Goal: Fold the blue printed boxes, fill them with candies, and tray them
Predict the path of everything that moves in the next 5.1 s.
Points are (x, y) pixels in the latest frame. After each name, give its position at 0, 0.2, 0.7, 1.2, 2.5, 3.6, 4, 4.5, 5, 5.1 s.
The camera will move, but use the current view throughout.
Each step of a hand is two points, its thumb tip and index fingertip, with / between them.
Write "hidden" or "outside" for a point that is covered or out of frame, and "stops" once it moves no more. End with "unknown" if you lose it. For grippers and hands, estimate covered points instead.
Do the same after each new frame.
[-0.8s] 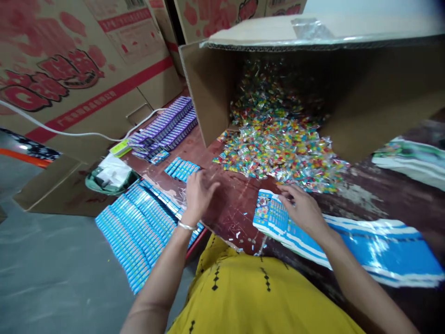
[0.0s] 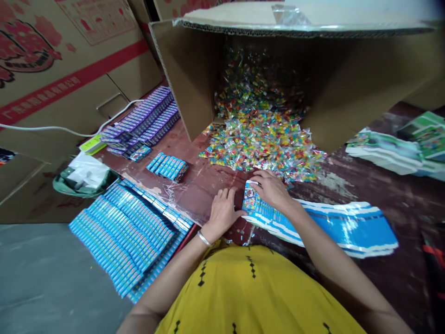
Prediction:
blue printed candy box: (250, 200) (252, 201) (241, 195) (239, 193) (243, 205) (239, 204) (236, 189) (250, 198) (249, 196) (246, 194)
small clear candy packet: hidden hidden hidden hidden hidden hidden (285, 181) (259, 186) hidden hidden
left hand: (245, 214)/(238, 191) (250, 213)/(242, 191) (248, 201)/(250, 185) (241, 195)/(243, 191) (242, 201)/(233, 189) (239, 200)/(232, 192) (236, 196)/(235, 192) (246, 206)/(248, 197) (250, 204)/(245, 190) (249, 202)/(241, 182)
right hand: (252, 184)/(250, 182) (254, 184)/(254, 184) (251, 193)/(244, 183) (245, 194)/(248, 190) (242, 189)/(246, 189) (253, 211)/(251, 181) (285, 185)/(290, 185) (261, 183)/(261, 179) (255, 181)/(250, 179) (256, 184)/(251, 179)

